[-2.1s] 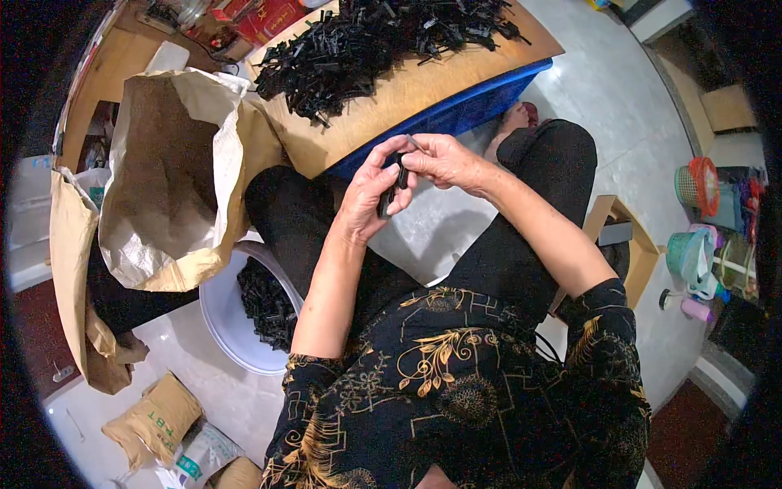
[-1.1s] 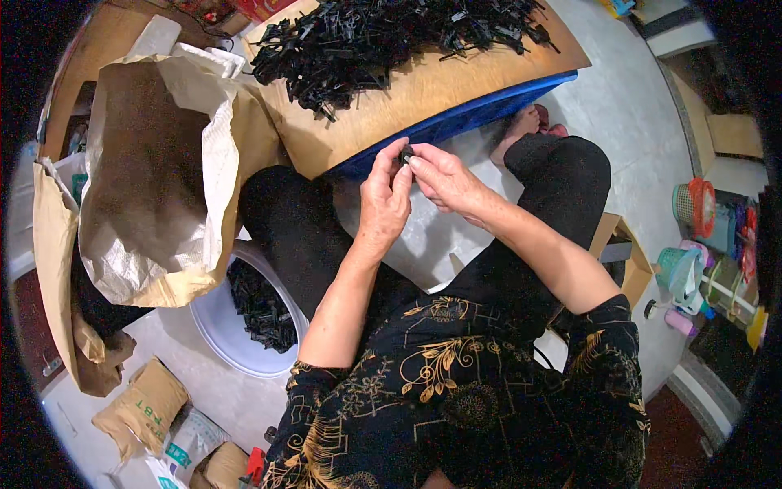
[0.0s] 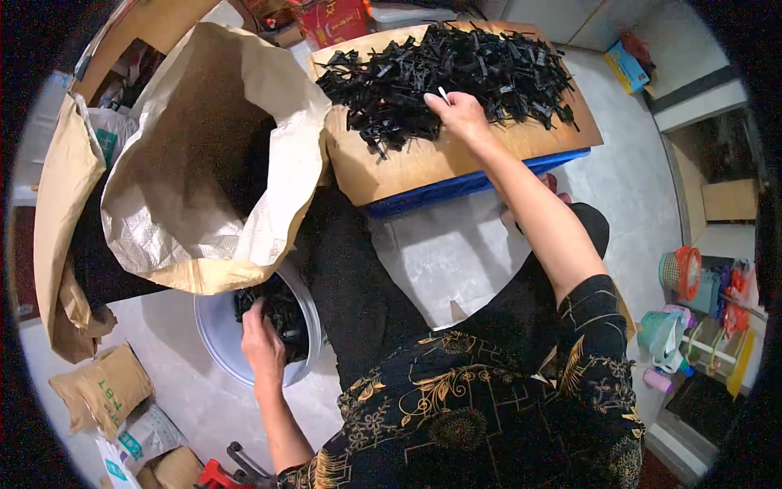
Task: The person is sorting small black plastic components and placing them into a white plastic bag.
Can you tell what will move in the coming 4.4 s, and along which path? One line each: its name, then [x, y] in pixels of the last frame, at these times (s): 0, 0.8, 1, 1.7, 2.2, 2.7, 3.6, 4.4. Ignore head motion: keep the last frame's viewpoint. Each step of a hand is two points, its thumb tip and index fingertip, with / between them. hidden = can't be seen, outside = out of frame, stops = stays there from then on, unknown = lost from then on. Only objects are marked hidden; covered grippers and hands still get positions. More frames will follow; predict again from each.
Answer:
small metal blade tool: [444, 94] [458, 215] [464, 219] [447, 215] [445, 219] [451, 197] [467, 197] [449, 206]
small black plastic part: hidden [440, 200] [442, 202] [434, 212] [439, 220] [425, 197] [449, 223] [444, 200]
left hand: [264, 320]/[260, 302] [442, 194]/[442, 174] [445, 203]/[448, 185] [451, 221]/[442, 208] [449, 228]/[442, 214] [443, 201]/[436, 189] [451, 211]/[455, 206] [444, 212]/[445, 188]
right hand: [427, 97]/[443, 113] [458, 223]/[465, 224] [462, 227]/[461, 225] [457, 214]/[455, 216] [452, 222]/[453, 226] [454, 199]/[452, 201] [456, 211]/[451, 211] [455, 204]/[442, 198]

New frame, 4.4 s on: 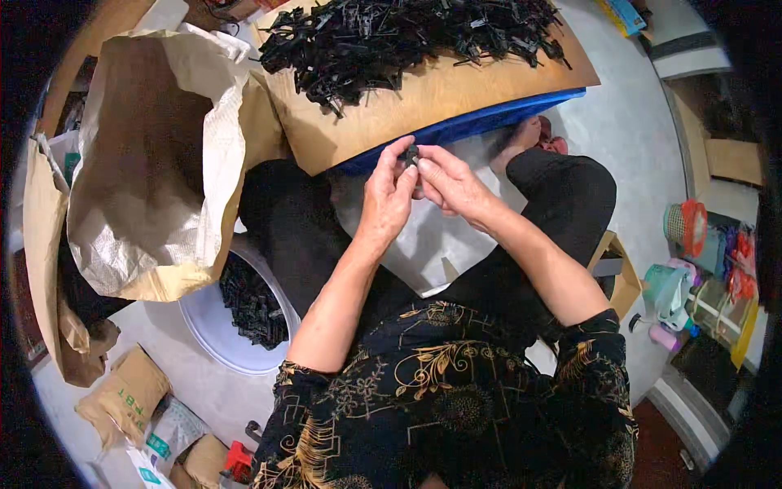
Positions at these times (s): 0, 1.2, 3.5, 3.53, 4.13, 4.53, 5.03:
small metal blade tool: [417, 161] [401, 79] [416, 165] [415, 164] [433, 140] stops
small black plastic part: [411, 155] [390, 147] hidden hidden [389, 189] [401, 210] hidden
small black plastic part: hidden hidden [408, 166] [407, 166] [391, 153] [420, 175] [419, 164]
left hand: [412, 169]/[411, 141] [398, 150]/[392, 136] [421, 172]/[409, 157] [419, 171]/[408, 156] [391, 149]/[388, 128] [420, 167]/[431, 148] [428, 174]/[427, 148]
right hand: [423, 159]/[409, 153] [388, 89]/[403, 81] [422, 169]/[424, 172] [420, 168]/[423, 171] [427, 152]/[425, 157] stops

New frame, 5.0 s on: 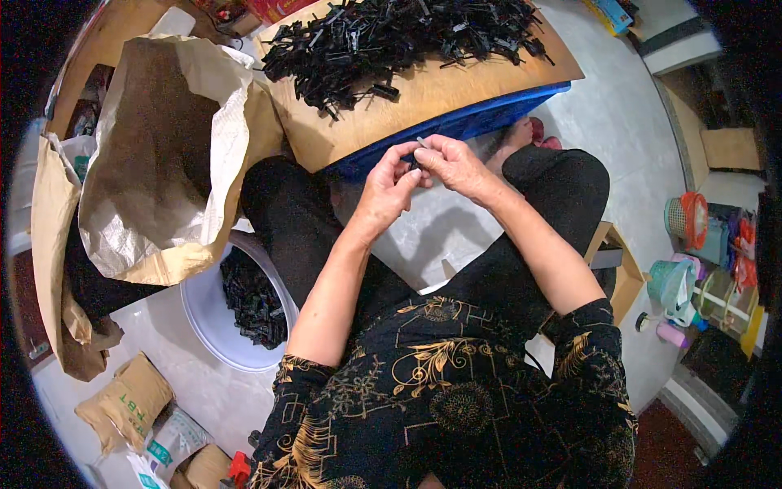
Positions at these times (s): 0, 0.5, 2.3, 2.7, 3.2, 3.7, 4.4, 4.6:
small metal blade tool: [423, 143] [412, 154] hidden hidden [410, 82] [395, 94] hidden hidden
small black plastic part: [412, 161] [407, 149] [369, 160] [242, 291] hidden hidden hidden hidden
small black plastic part: [385, 92] [385, 92] [385, 92] [385, 92] [385, 92] [390, 86] [412, 178] [413, 175]
left hand: [420, 170]/[420, 146] [410, 161]/[409, 140] [372, 170]/[364, 149] [245, 296]/[232, 281] [298, 249]/[298, 241] [382, 222]/[384, 215] [388, 164]/[415, 162] [405, 167]/[415, 154]
right hand: [420, 149]/[415, 159] [415, 154]/[405, 154] [395, 153]/[391, 157] [397, 104]/[406, 85] [407, 93]/[413, 82] [400, 93]/[398, 80] [436, 173]/[414, 157] [430, 170]/[418, 151]

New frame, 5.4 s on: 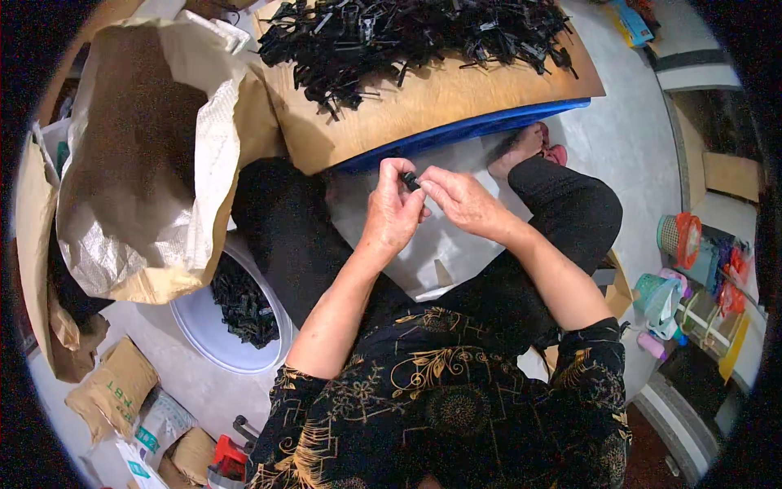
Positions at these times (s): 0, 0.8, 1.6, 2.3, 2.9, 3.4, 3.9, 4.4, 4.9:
small metal blade tool: [419, 181] [419, 188] [431, 177] [441, 167] [425, 182] [418, 185] [413, 185] [380, 98] [394, 82]
small black plastic part: [409, 181] [401, 198] [419, 226] [418, 215] [416, 187] [419, 181] [409, 184] [383, 211] [382, 217]
left hand: [421, 191]/[410, 171] [399, 178]/[395, 158] [432, 186]/[444, 165] [432, 207]/[439, 178] [416, 193]/[418, 168] [416, 192]/[416, 170] [410, 191]/[408, 168] [385, 177]/[391, 187] [388, 178]/[387, 171]
right hand: [425, 187]/[428, 189] [428, 181]/[425, 178] [437, 180]/[435, 183] [430, 187]/[431, 184] [431, 184]/[418, 170] [422, 189]/[411, 174] [413, 186]/[406, 177] [383, 100]/[390, 88] [395, 89]/[406, 88]

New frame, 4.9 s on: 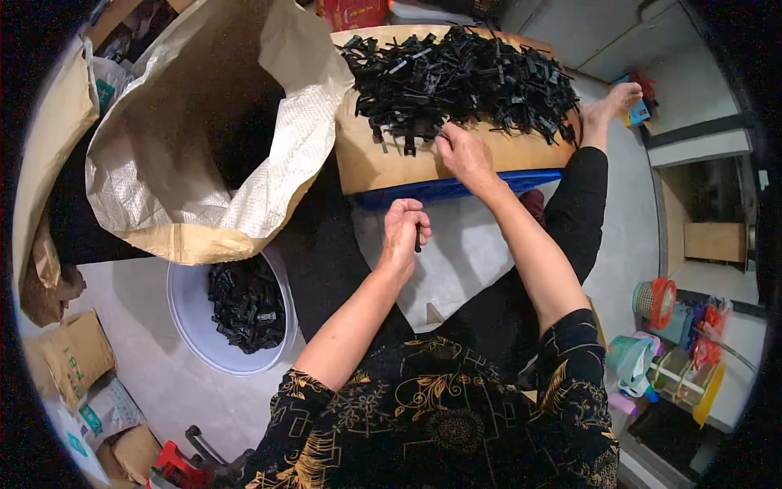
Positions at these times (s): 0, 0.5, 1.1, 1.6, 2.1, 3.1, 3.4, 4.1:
small metal blade tool: [439, 132] [484, 152] [469, 212] [460, 213] [455, 211] [463, 208] [479, 205] [477, 194]
small black plastic part: [418, 240] [424, 210] [438, 229] hidden hidden [425, 226] [427, 232] [439, 247]
small black plastic part: [434, 127] [456, 143] [446, 193] [451, 207] [447, 210] [435, 203] [445, 210] [462, 215]
left hand: [419, 212]/[419, 206] [432, 166]/[434, 168] [458, 195]/[451, 186] [460, 218]/[455, 197] [459, 220]/[452, 202] [440, 196]/[440, 183] [445, 203]/[443, 180] [466, 214]/[472, 200]
right hand: [439, 138]/[447, 139] [472, 154]/[474, 164] [470, 211]/[467, 213] [464, 214]/[462, 216] [459, 215]/[455, 220] [463, 208]/[456, 204] [469, 211]/[465, 211] [467, 209]/[463, 208]

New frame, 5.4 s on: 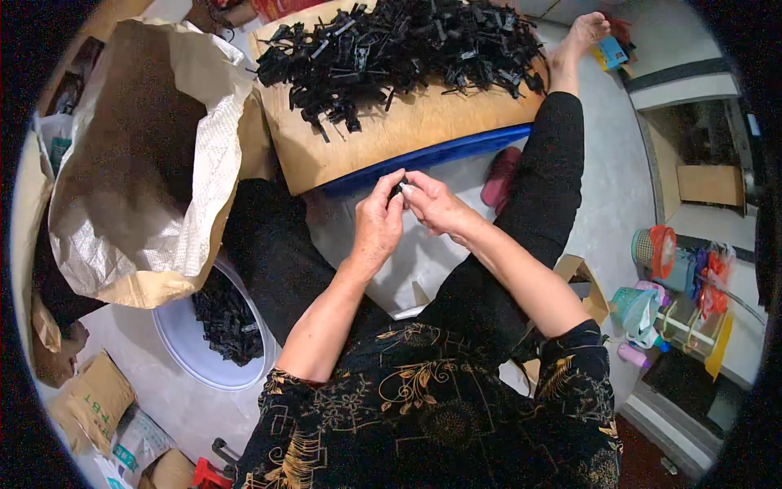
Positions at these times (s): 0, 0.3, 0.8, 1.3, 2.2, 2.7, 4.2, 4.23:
small metal blade tool: [403, 186] [439, 136] [461, 82] [467, 84] [431, 213] [439, 205] [420, 207] [420, 206]
left hand: [399, 195]/[400, 173] [356, 232]/[355, 202] [208, 310]/[197, 298] [393, 180]/[381, 148] [421, 205]/[405, 177] [417, 205]/[409, 181] [418, 214]/[418, 192] [418, 214]/[418, 193]
right hand: [403, 187]/[395, 185] [435, 144]/[432, 134] [454, 86]/[457, 89] [466, 95]/[471, 99] [428, 218]/[428, 219] [440, 205]/[435, 201] [423, 213]/[425, 217] [423, 214]/[424, 217]

